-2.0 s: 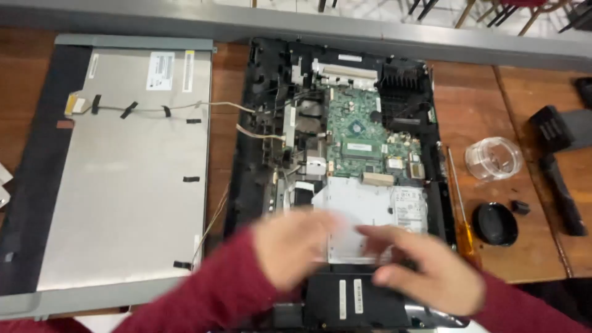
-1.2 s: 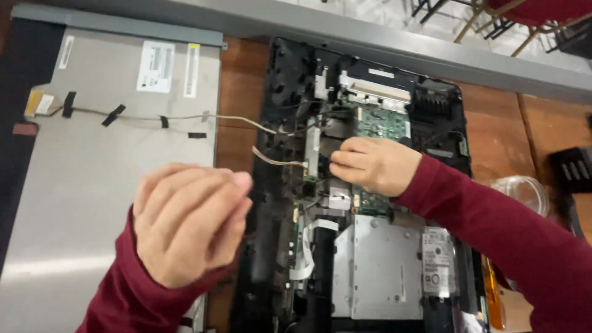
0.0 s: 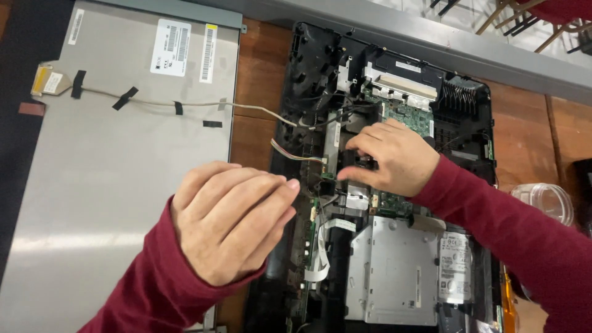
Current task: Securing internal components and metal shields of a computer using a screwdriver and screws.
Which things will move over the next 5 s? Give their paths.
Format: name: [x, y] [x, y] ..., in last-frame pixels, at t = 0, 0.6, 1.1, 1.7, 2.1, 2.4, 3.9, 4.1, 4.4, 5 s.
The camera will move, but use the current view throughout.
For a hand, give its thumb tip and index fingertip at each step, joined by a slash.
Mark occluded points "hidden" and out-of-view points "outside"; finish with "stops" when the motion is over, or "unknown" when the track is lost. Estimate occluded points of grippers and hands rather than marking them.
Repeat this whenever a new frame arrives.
silver metal shield plate with black foam pad: outside outside outside outside outside outside hidden [167, 44] [480, 129] [369, 198]
left hand: [288, 203]/[293, 186] [291, 202]/[294, 192] [294, 204]/[294, 195] [289, 205]/[292, 199] [289, 205]/[295, 203] [282, 189]/[289, 173] unknown
right hand: [340, 182]/[351, 149] [369, 154]/[352, 164] [358, 157]/[343, 167] [372, 172]/[341, 158] [441, 269]/[426, 242] unknown

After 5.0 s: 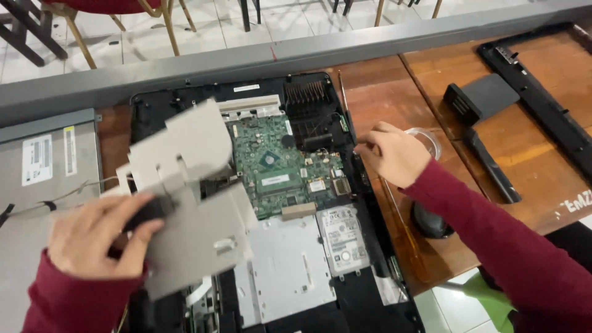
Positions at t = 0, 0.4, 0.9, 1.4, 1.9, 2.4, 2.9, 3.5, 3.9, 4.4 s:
small black oblong block: [317, 142] [317, 142] [317, 142] [317, 142] [317, 142] [317, 142] [317, 142] [317, 142] [317, 139] [342, 138]
left hand: [156, 222]/[147, 199] [165, 224]/[156, 206] [168, 226]/[159, 207] [171, 229]/[163, 211] [172, 231]/[164, 214] [172, 233]/[165, 215] [170, 235]/[163, 216] [169, 232]/[162, 213] stops
right hand: [357, 148]/[360, 145] [347, 146]/[350, 148] [343, 143]/[346, 145] [338, 143]/[342, 145] [341, 143]/[336, 142] [347, 155]/[324, 144] [354, 140]/[337, 142] [340, 144]/[337, 140] [335, 145]/[336, 143] [336, 138]/[338, 138]

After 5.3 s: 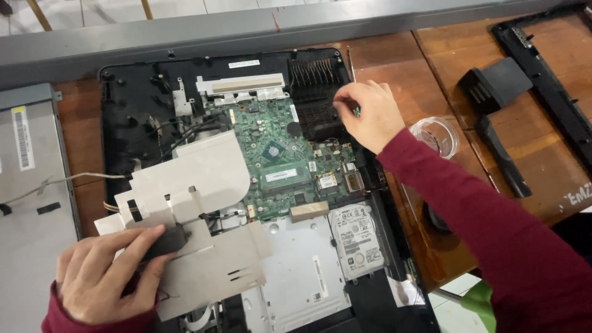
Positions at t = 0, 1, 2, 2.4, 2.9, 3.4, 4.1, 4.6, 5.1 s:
silver metal shield plate with black foam pad: [192, 228] [195, 229] [193, 237] [195, 238] [195, 239] [194, 238] [190, 240] [97, 279] hidden
small black oblong block: [344, 113] [327, 130] stops
left hand: [165, 248]/[155, 227] [167, 249]/[159, 226] [170, 253]/[162, 235] [171, 254]/[165, 236] [173, 254]/[166, 237] [173, 255]/[166, 236] [166, 256]/[154, 240] [51, 301]/[11, 277] unknown
right hand: [338, 103]/[337, 106] [359, 136]/[359, 137] [367, 143]/[356, 145] [370, 156]/[353, 154] [362, 153]/[353, 146] [362, 145]/[350, 144] [442, 244]/[429, 230] [513, 317]/[502, 308] [493, 291]/[497, 283]

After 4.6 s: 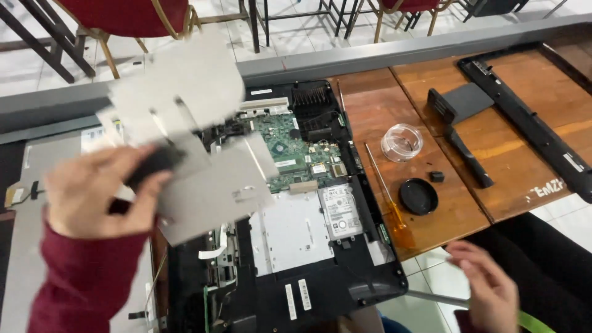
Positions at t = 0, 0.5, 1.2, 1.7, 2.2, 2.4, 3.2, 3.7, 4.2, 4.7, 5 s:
silver metal shield plate with black foam pad: [190, 143] [160, 63] [303, 125] [301, 139] stops
left hand: [164, 166]/[152, 151] [133, 107]/[104, 74] [284, 132]/[282, 123] [287, 145]/[285, 138] [287, 146]/[285, 139] [289, 145]/[285, 139] [289, 148]/[285, 140] [262, 123]/[263, 111] [173, 150]/[179, 144] [134, 161]/[139, 155] [140, 167]/[144, 159]
right hand: [460, 263]/[452, 258] [457, 258]/[459, 250] [447, 225]/[471, 221] [441, 223]/[474, 222] [439, 221]/[458, 215] [439, 222]/[457, 215] [437, 223]/[453, 215] [435, 221]/[452, 214] [434, 225]/[454, 217] [412, 170]/[406, 157] [327, 127]/[318, 122]

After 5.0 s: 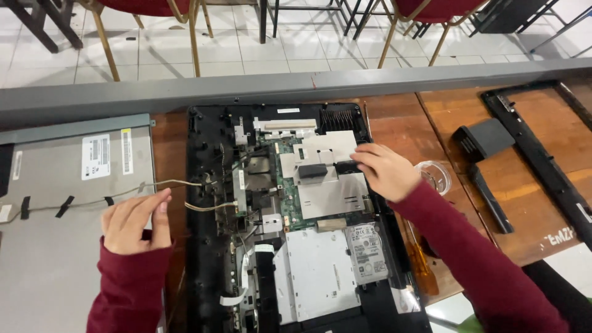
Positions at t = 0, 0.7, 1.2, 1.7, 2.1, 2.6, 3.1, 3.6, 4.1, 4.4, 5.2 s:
silver metal shield plate with black foam pad: [328, 174] [328, 173] [325, 174] [329, 174] [327, 173] [321, 178] stops
left hand: [161, 205]/[167, 194] [172, 204]/[179, 196] [171, 206]/[177, 198] [173, 209]/[177, 200] [168, 209]/[172, 201] [171, 209]/[176, 200] [172, 208]/[177, 199] [172, 208]/[178, 199] [170, 208]/[175, 200] [171, 208]/[175, 200] [176, 206]/[180, 199]
right hand: [363, 165]/[353, 157] [345, 167]/[341, 156] [316, 173]/[310, 163] [318, 173]/[313, 158] [317, 175]/[312, 160] [309, 182]/[305, 167] [308, 179]/[304, 165] [306, 181]/[303, 167] [304, 179]/[300, 165] [303, 180]/[300, 167] [309, 187]/[302, 163]

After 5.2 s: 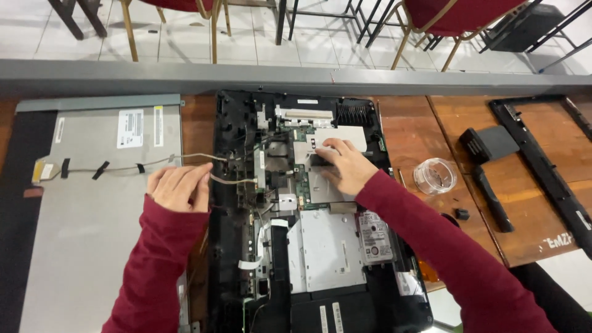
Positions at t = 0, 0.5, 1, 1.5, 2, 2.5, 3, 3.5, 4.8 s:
orange-handled screwdriver: [423, 262] [423, 262] [423, 262] [423, 262] [423, 262] [423, 262] [423, 262] [423, 262] [528, 259]
left hand: [206, 175]/[210, 169] [210, 173]/[214, 167] [213, 176]/[218, 171] [314, 171]/[314, 156] [319, 172]/[315, 153] [308, 168]/[308, 149] [242, 181]/[242, 165] [213, 178]/[216, 172] [203, 176]/[204, 172]
right hand: [323, 174]/[318, 151] [338, 182]/[328, 140] [382, 159]/[378, 143] [368, 164]/[358, 156] [373, 169]/[366, 158] [369, 180]/[365, 165] [433, 207]/[428, 186] [473, 248]/[474, 237] [577, 293]/outside

